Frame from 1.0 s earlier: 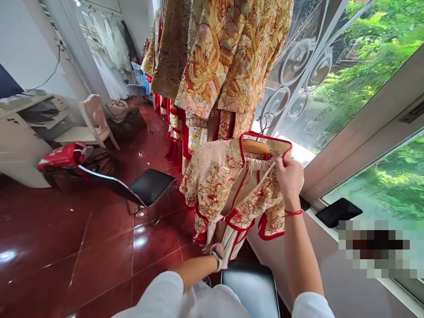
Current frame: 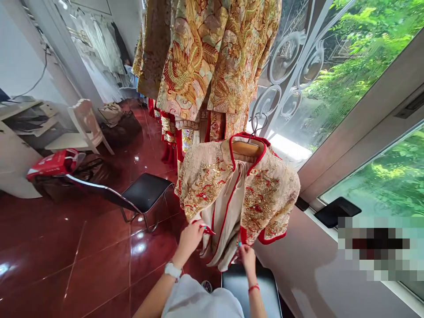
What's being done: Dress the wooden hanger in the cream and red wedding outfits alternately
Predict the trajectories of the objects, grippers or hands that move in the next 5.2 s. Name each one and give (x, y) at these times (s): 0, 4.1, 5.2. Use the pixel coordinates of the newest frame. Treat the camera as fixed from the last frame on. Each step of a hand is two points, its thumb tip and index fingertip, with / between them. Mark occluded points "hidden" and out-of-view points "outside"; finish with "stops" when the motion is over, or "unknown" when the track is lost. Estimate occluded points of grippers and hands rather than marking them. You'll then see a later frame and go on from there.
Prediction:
cream skirt with red trim: (224, 225) (240, 205) (238, 200)
left hand: (198, 228)/(200, 229) (242, 177)/(245, 172) (222, 196)/(228, 201)
right hand: (240, 240)/(238, 249) (216, 241)/(214, 246) (243, 228)/(243, 237)

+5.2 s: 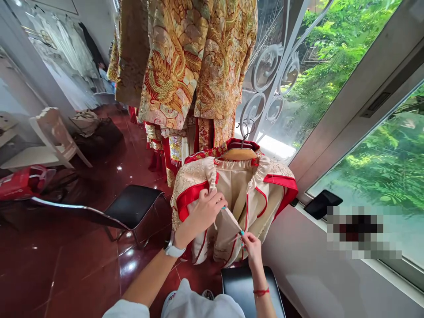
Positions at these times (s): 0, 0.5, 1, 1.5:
cream skirt with red trim: (233, 205) (232, 211) (233, 211) (216, 226)
left hand: (217, 204)/(224, 208) (208, 171)/(212, 155) (195, 162)/(206, 160) (207, 170)/(213, 173)
right hand: (240, 233)/(242, 241) (263, 174)/(275, 158) (276, 173)/(277, 175) (240, 219)/(243, 222)

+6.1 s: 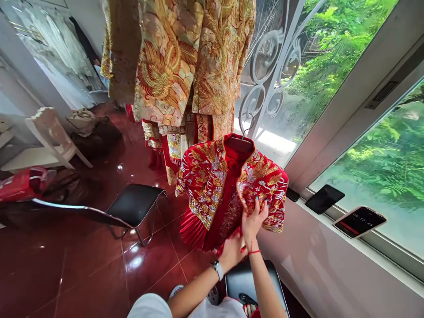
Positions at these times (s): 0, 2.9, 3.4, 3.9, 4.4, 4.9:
red embroidered jacket: (233, 185) outside stops
red embroidered skirt: (215, 223) (229, 185) (231, 187) (229, 195) (232, 193) (229, 191)
left hand: (241, 238)/(242, 230) (229, 185)/(230, 186) (228, 195)/(231, 198) unknown

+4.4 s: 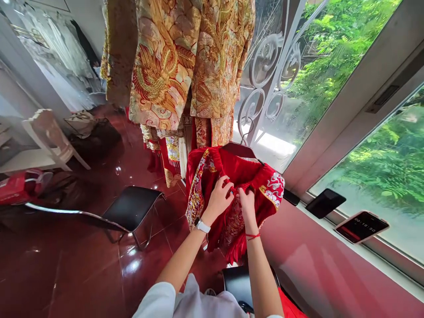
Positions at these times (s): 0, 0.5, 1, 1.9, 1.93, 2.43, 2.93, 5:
red embroidered skirt: (232, 196) (229, 195) (223, 198) (228, 194) (229, 194) (228, 196) (227, 207) (210, 212)
left hand: (230, 190)/(235, 185) (225, 184)/(228, 186) (198, 294)/(207, 267) (227, 192)/(232, 184) (227, 190)/(230, 184) (229, 195)/(230, 198) (221, 192)/(223, 193) unknown
right hand: (239, 185)/(240, 188) (240, 193)/(247, 189) (243, 198)/(240, 201) (229, 191)/(227, 194) (228, 191)/(227, 193) (229, 203)/(228, 205) (242, 223)/(245, 225) (245, 198)/(246, 199)

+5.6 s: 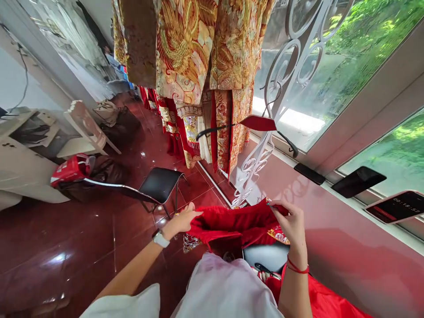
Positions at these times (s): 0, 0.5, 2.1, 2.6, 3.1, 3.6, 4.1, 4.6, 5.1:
red embroidered skirt: (235, 226) (244, 238) (241, 188) (260, 184) (265, 191) (263, 185) (255, 180) (249, 180) (247, 179)
left hand: (188, 224)/(203, 215) (209, 228)/(211, 219) unknown
right hand: (273, 209)/(268, 208) (286, 233)/(281, 243) (295, 149)/(292, 147) (313, 157)/(309, 151) (308, 180)/(314, 157) (333, 156)/(318, 149) (291, 151)/(278, 135) unknown

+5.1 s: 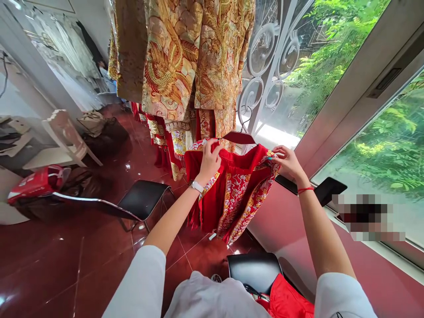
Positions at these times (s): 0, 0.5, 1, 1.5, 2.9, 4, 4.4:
left hand: (216, 157)/(224, 150) (224, 178)/(228, 178) (218, 221)/(220, 223) (215, 224)/(215, 218) (218, 226)/(221, 228) (225, 195)/(223, 190) (218, 219)/(222, 212)
right hand: (270, 158)/(274, 154) (278, 167)/(283, 159) (222, 203)/(219, 198) (222, 214)/(218, 213) (228, 215)/(223, 219) (229, 217)/(226, 221) (225, 212)/(222, 216)

